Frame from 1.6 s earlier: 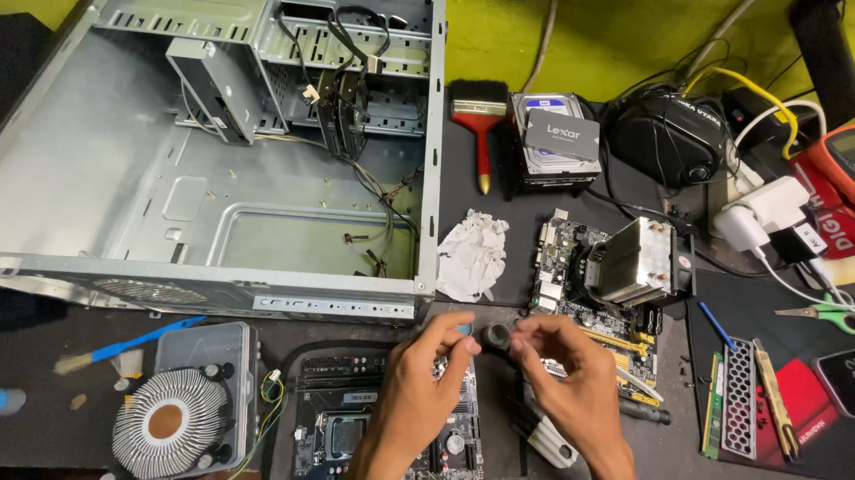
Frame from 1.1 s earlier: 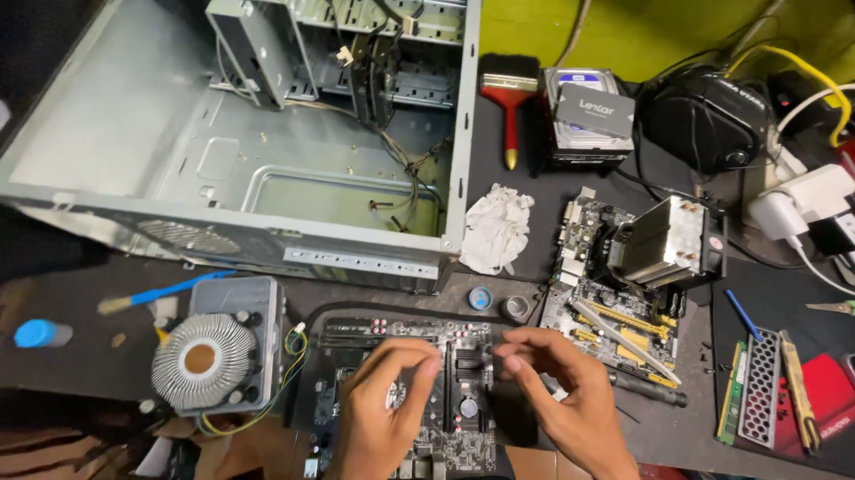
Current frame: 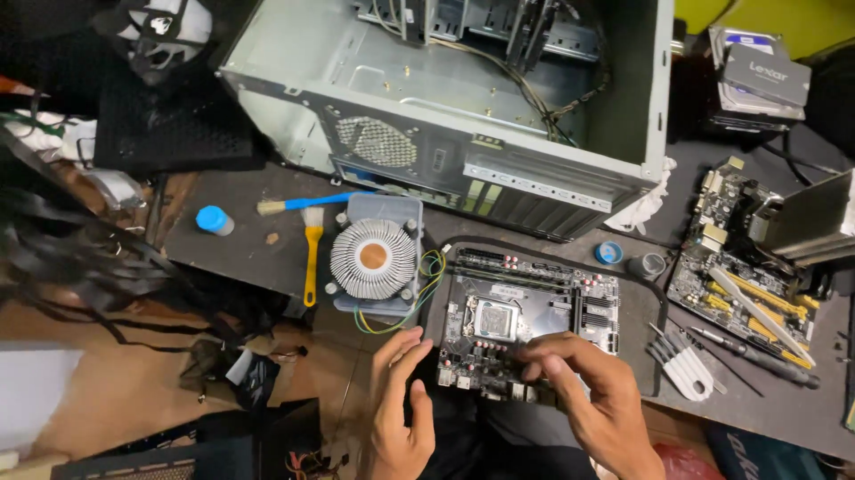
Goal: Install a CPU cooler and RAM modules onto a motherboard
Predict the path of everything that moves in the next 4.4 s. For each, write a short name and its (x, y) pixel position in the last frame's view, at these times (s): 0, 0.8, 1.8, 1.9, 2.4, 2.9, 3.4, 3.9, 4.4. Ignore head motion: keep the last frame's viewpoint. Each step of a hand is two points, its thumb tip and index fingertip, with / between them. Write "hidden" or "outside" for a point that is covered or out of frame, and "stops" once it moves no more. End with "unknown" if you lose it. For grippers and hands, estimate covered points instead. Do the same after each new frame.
Intel CPU cooler with round black fan: (373, 259) (366, 274) (472, 362) (471, 370) (485, 442) (510, 390) (547, 388) (569, 429) (538, 383)
left hand: (410, 381)/(428, 341) (390, 302)/(299, 261) outside/(378, 356) outside/(385, 363) outside/(465, 376) (556, 433)/(494, 337) (589, 414)/(539, 337) (568, 442)/(556, 382) (556, 428)/(525, 335)
right hand: (547, 358)/(524, 359) (469, 333)/(470, 284) (514, 418)/(462, 385) (522, 414)/(456, 394) outside/(548, 437) (594, 369)/(541, 351) (604, 409)/(592, 349) (593, 457)/(578, 348) (564, 436)/(574, 326)

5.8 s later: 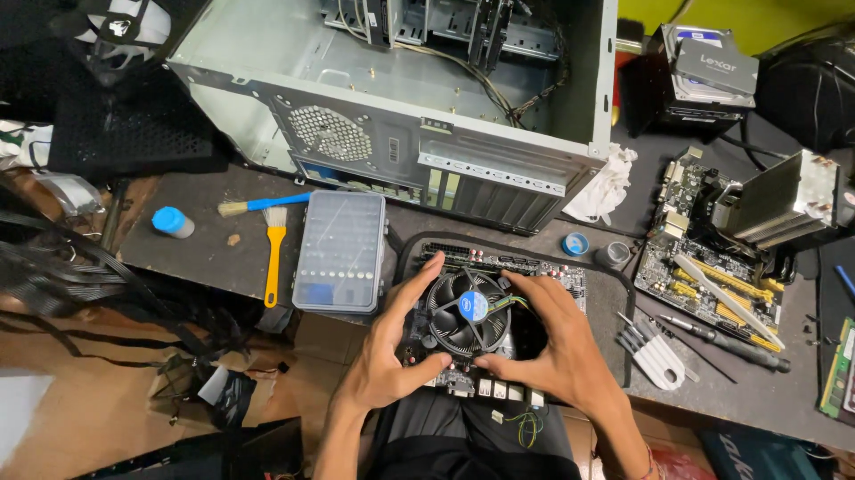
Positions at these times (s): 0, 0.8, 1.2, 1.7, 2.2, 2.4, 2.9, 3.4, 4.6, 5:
Intel CPU cooler with round black fan: (470, 312) (483, 319) (512, 313) (536, 315) (539, 325) (538, 325) (531, 325) (533, 324) (544, 345) (552, 353)
black motherboard with RAM sticks: (492, 327) (492, 327) (492, 327) (490, 325) (500, 332) (504, 327) (513, 329) (516, 331) (507, 327) (507, 327)
left hand: (444, 357)/(441, 264) (461, 362)/(448, 268) (464, 352)/(435, 277) (415, 359)/(408, 351) (417, 362)/(423, 366) (425, 351)/(427, 357) (450, 344)/(448, 300) (464, 354)/(460, 305) (495, 310)/(504, 305) (508, 325)/(498, 320)
right hand: (479, 362)/(503, 272) (492, 368)/(507, 272) (498, 361)/(522, 267) (533, 359)/(552, 275) (540, 374)/(548, 282) (530, 374)/(548, 281) (519, 379)/(546, 278) (517, 378)/(548, 275) (572, 394)/(525, 304) (570, 401)/(522, 319)

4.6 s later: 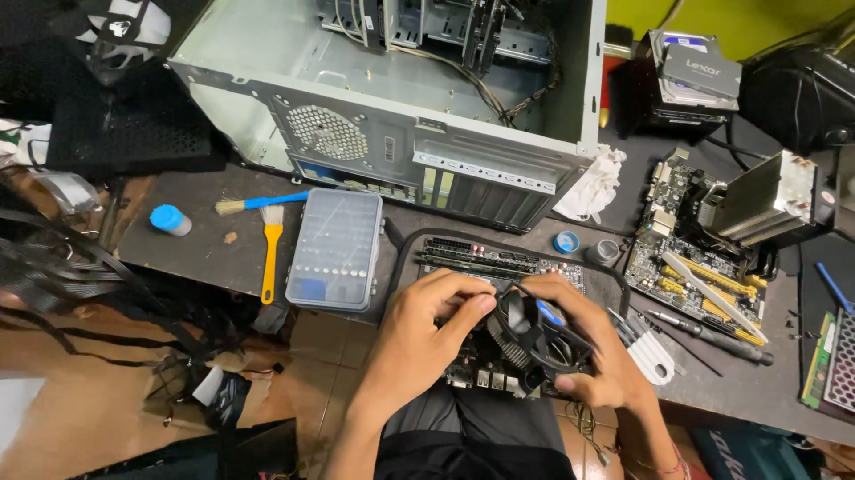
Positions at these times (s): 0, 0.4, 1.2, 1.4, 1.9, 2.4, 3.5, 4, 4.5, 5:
Intel CPU cooler with round black fan: (534, 333) (543, 341) (546, 320) (539, 310) (537, 311) (536, 312) (520, 318) (522, 300) (526, 307) (519, 305)
left hand: (488, 299)/(497, 296) (501, 315)/(491, 311) (522, 359)/(506, 306) (516, 343)/(515, 320) (512, 341)/(514, 320) (502, 339)/(505, 326) (482, 309)/(477, 271) (489, 341)/(471, 315) (496, 340)/(469, 333) (493, 346)/(460, 347)
right hand: (561, 379)/(517, 295) (559, 385)/(514, 310) (548, 362)/(533, 286) (532, 352)/(541, 271) (524, 351)/(542, 274) (523, 352)/(544, 273) (554, 312)/(532, 299) (568, 296)/(541, 293) (547, 328)/(558, 320) (548, 348)/(552, 297)

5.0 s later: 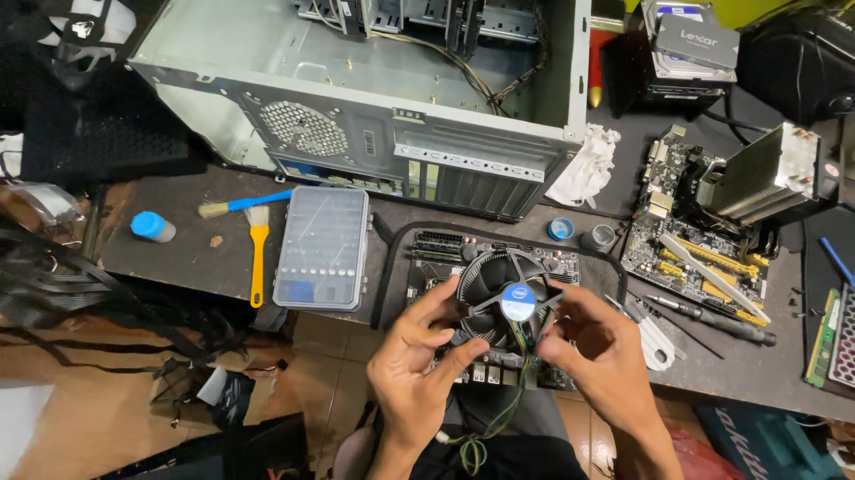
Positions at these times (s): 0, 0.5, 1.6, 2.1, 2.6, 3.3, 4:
Intel CPU cooler with round black fan: (506, 299) (497, 293) (487, 291) (515, 304) (525, 293) (504, 305) (507, 315)
left hand: (479, 343)/(445, 347) (471, 338)/(436, 348) (467, 338)/(438, 352) (522, 365)/(491, 391) (421, 339)/(409, 341) (427, 344)/(423, 346) (438, 322)/(446, 288)
right hand: (538, 342)/(543, 287) (515, 358)/(539, 336) (529, 337)/(535, 324) (527, 363)/(543, 264) (502, 331)/(529, 246) (496, 357)/(503, 254) (497, 364)/(500, 263)

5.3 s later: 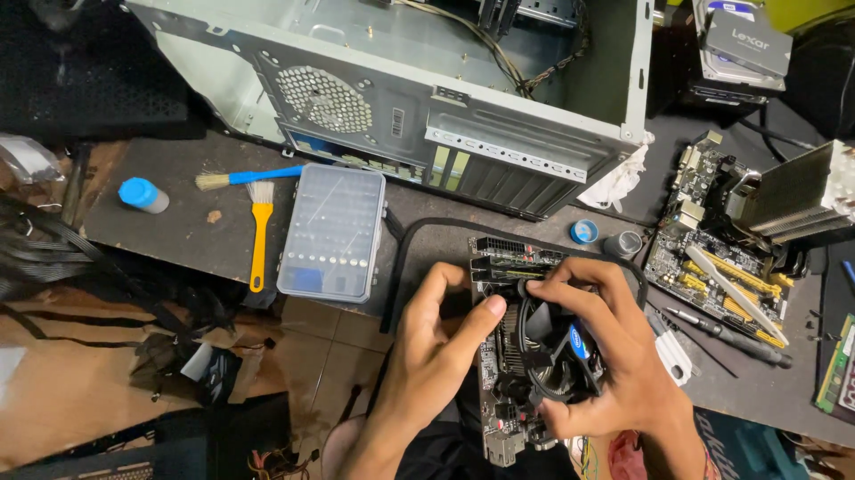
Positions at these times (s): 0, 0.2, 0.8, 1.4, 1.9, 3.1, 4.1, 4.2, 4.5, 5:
Intel CPU cooler with round black fan: (548, 347) (548, 345) (551, 341) (546, 340) (553, 344) (564, 374) (597, 375) stops
black motherboard with RAM sticks: (532, 349) (532, 350) (538, 348) (534, 348) (538, 353) (548, 367) (567, 372) stops
left hand: (497, 300)/(484, 302) (498, 293)/(491, 287) (496, 293)/(509, 276) (488, 296)/(501, 277) (489, 296)/(507, 291) (504, 315)/(530, 324) (530, 332)/(558, 296) stops
right hand: (536, 400)/(537, 286) (539, 401)/(553, 280) (540, 393)/(558, 289) (531, 386)/(542, 288) (541, 326)/(543, 300) (537, 327)/(538, 300) (565, 333)/(559, 315) (564, 334)/(559, 313) (564, 329)/(561, 304) (565, 324)/(579, 320)

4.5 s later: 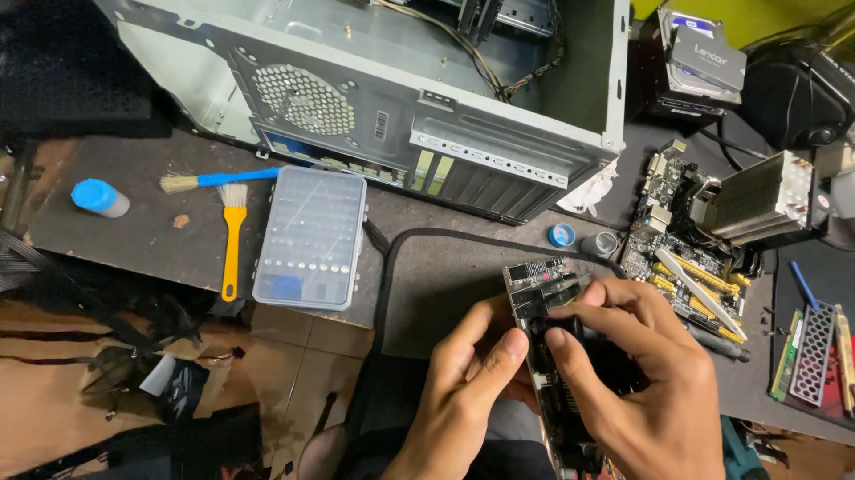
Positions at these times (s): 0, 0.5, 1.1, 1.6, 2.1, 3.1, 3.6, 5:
Intel CPU cooler with round black fan: (588, 373) (591, 372) (575, 365) (556, 363) (554, 364) (554, 368) (548, 368) (530, 345)
black motherboard with RAM sticks: (557, 373) (559, 371) (550, 365) (538, 364) (533, 365) (533, 367) (530, 364) (531, 348)
left hand: (522, 334)/(545, 298) (525, 332)/(547, 300) (515, 328)/(539, 308) (515, 330)/(510, 308) (508, 329)/(505, 310) (513, 338)/(504, 310) (504, 337)/(501, 311) (524, 402)/(503, 286)
right hand: (556, 331)/(553, 306) (556, 326)/(569, 322) (541, 323)/(538, 309) (535, 333)/(533, 308) (535, 335)/(530, 312) (531, 333)/(525, 325) (523, 334)/(525, 321) (554, 418)/(529, 407)

